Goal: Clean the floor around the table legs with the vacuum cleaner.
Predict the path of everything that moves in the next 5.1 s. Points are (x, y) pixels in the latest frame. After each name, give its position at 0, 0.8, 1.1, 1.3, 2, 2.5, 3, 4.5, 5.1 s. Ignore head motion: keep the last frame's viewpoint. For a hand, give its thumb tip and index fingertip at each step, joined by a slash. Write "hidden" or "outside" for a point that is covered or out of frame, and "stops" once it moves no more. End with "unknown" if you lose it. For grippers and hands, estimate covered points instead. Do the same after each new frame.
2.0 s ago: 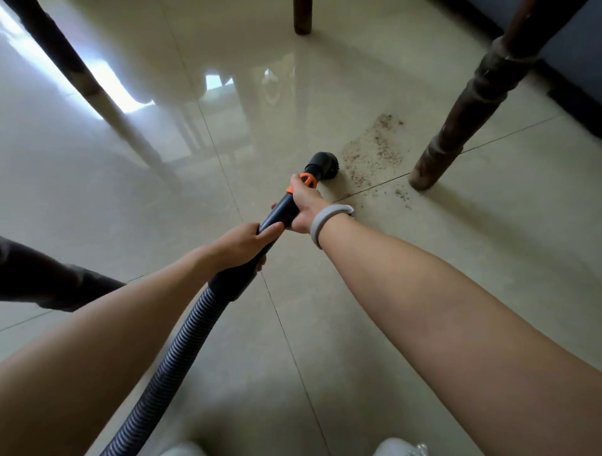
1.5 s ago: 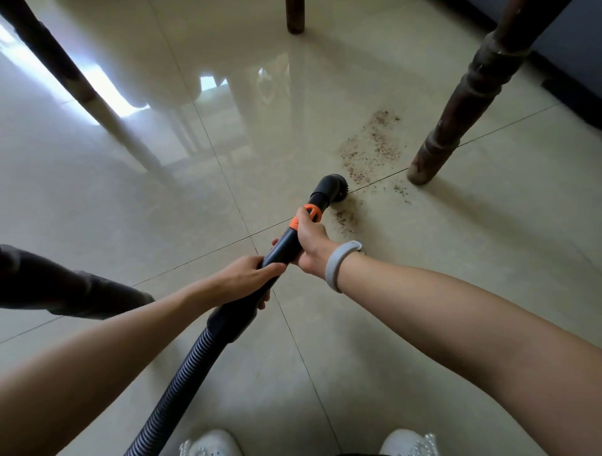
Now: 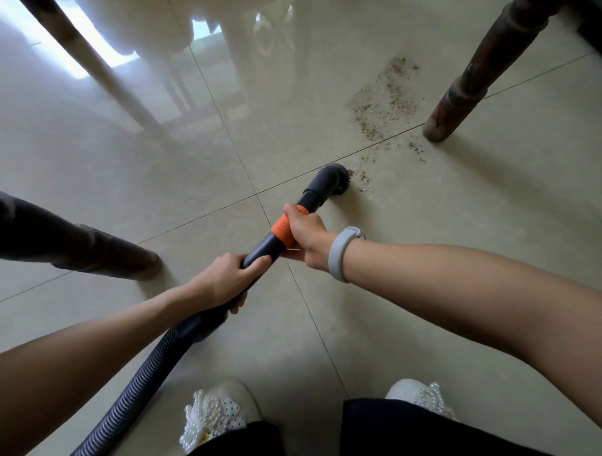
black vacuum hose with orange-collared handle and brush nozzle: (264, 250) (294, 260) (304, 222) (312, 215) (391, 208) (378, 214) (356, 218) (302, 160) (309, 172)
left hand: (268, 258)/(254, 278) (297, 268)/(276, 284) (312, 229)/(292, 249) (320, 223)/(301, 243) (402, 216)/(372, 225) (388, 221)/(361, 230) (368, 225)/(344, 241) (302, 164)/(294, 188) (309, 179)/(294, 212)
right hand: (284, 207)/(284, 219) (322, 223)/(319, 235) (322, 181)/(320, 193) (329, 175)/(326, 188) (418, 175)/(408, 187) (399, 177)/(390, 189) (370, 178)/(366, 190) (323, 102)/(320, 120) (341, 121)/(323, 145)

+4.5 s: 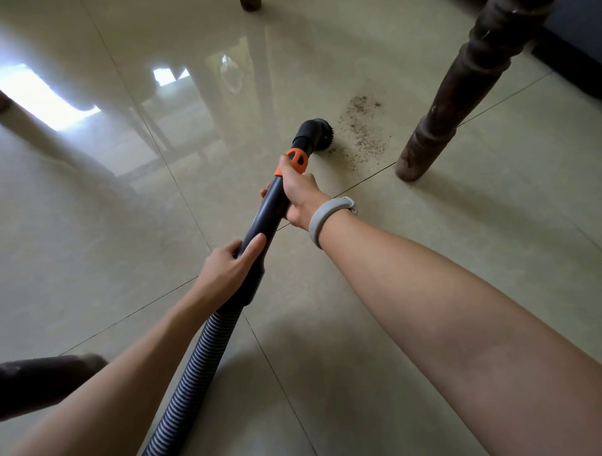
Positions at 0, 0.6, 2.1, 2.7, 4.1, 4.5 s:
black vacuum hose with orange-collared handle and brush nozzle: (263, 226) (271, 242) (296, 207) (301, 236) (300, 316) (259, 374)
left hand: (262, 233)/(258, 258) (269, 255)/(259, 290) (300, 207)/(294, 237) (301, 240)/(292, 268) (295, 338)/(270, 346) (273, 369)/(257, 400)
right hand: (281, 158)/(279, 179) (301, 179)/(285, 207) (307, 151)/(304, 178) (323, 182)/(314, 209) (360, 234)/(356, 251) (308, 306)/(300, 318)

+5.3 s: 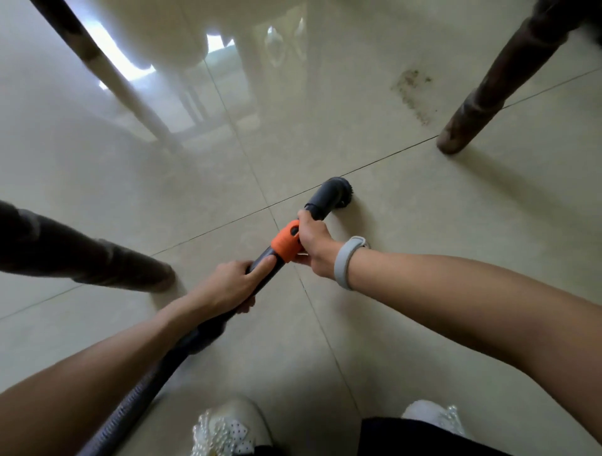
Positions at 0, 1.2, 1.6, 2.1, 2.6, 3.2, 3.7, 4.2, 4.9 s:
black vacuum hose with orange-collared handle and brush nozzle: (263, 264) (376, 184) (342, 179) (339, 171) (362, 168) (370, 162) (382, 175) (391, 144) (396, 110)
left hand: (275, 255)/(266, 279) (370, 199)/(353, 200) (336, 194)/(317, 200) (340, 183)/(321, 192) (357, 183)/(335, 184) (371, 176)/(347, 176) (383, 187)/(360, 188) (399, 150)/(373, 154) (398, 119)/(378, 125)
right hand: (301, 213)/(295, 223) (412, 132)/(407, 146) (363, 140)/(357, 157) (360, 129)/(355, 148) (377, 136)/(371, 150) (390, 126)/(381, 146) (405, 132)/(404, 153) (418, 102)/(410, 124) (413, 63)/(408, 87)

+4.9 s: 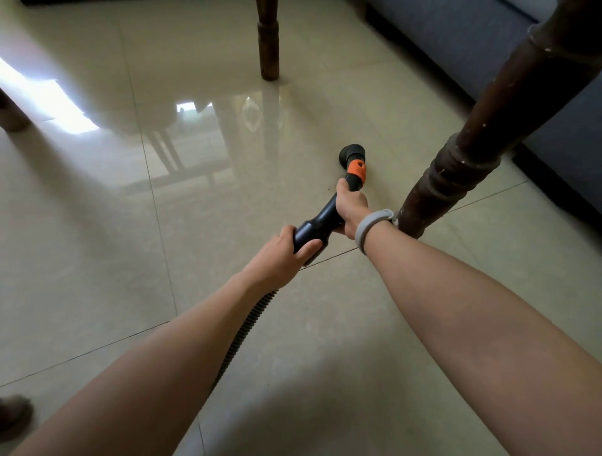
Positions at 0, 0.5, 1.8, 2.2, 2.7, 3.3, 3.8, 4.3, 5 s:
black vacuum hose with orange-collared handle and brush nozzle: (322, 224) (320, 250) (285, 257) (312, 255) (281, 242) (288, 277) (277, 298) (272, 339) (317, 364)
left hand: (318, 239)/(301, 239) (314, 266)/(297, 259) (284, 268)/(265, 281) (311, 267)/(290, 271) (271, 257)/(257, 273) (278, 290)/(267, 295) (273, 310)/(258, 320) (271, 355)/(245, 373) (311, 384)/(285, 369)
right hand: (339, 180)/(338, 197) (351, 208)/(345, 225) (307, 208)/(311, 227) (341, 210)/(340, 228) (295, 199)/(295, 214) (329, 231)/(319, 254) (310, 246)/(306, 262) (296, 293)/(299, 306) (351, 317)/(355, 332)

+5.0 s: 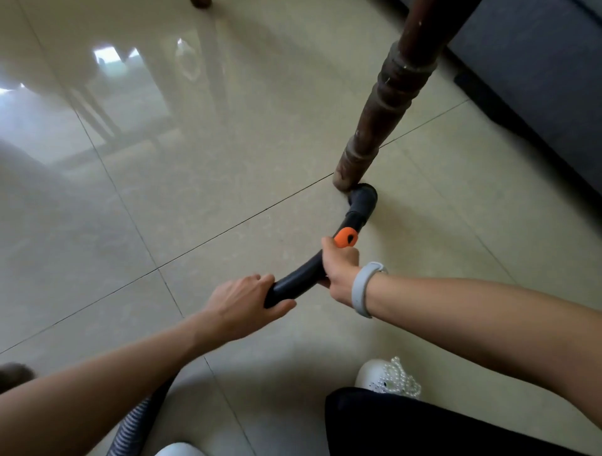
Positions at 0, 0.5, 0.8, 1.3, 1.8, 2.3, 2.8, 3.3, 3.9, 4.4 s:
black vacuum hose with orange-collared handle and brush nozzle: (298, 281) (294, 287) (296, 308) (268, 288) (190, 350) (169, 309) (146, 403) outside outside outside
left hand: (295, 295)/(270, 290) (292, 305)/(272, 311) (298, 327)/(280, 327) (269, 297)/(260, 315) (200, 349)/(193, 380) (177, 305)/(177, 335) (148, 395)/(143, 437) outside outside unknown
right hand: (322, 237)/(328, 252) (314, 242)/(323, 254) (315, 259)/(325, 265) (289, 224)/(292, 237) (191, 282)/(210, 289) (155, 251)/(168, 262) (126, 327)/(147, 330) outside outside unknown

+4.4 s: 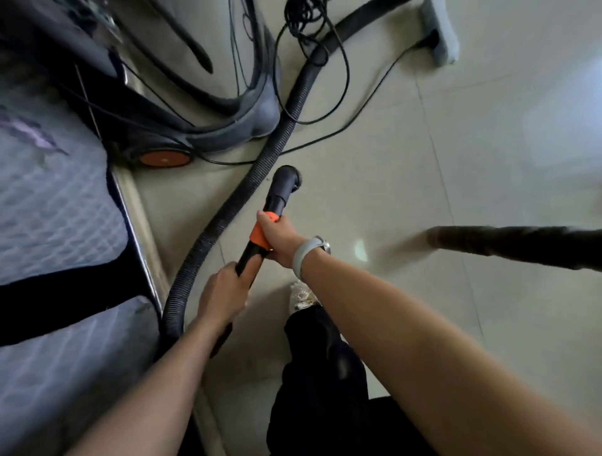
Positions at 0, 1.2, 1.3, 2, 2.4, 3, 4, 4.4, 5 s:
black vacuum hose with orange-collared handle and brush nozzle: (248, 258) (238, 300) (241, 297) (316, 224) (343, 190) (383, 168) (272, 311) (264, 338) (237, 317)
left hand: (258, 252)/(246, 279) (243, 297)/(244, 316) (247, 294)/(246, 312) (324, 227)/(314, 238) (351, 207)/(342, 207) (386, 178)/(377, 182) (275, 319)/(269, 346) (269, 345)/(273, 373) (235, 321)/(250, 343)

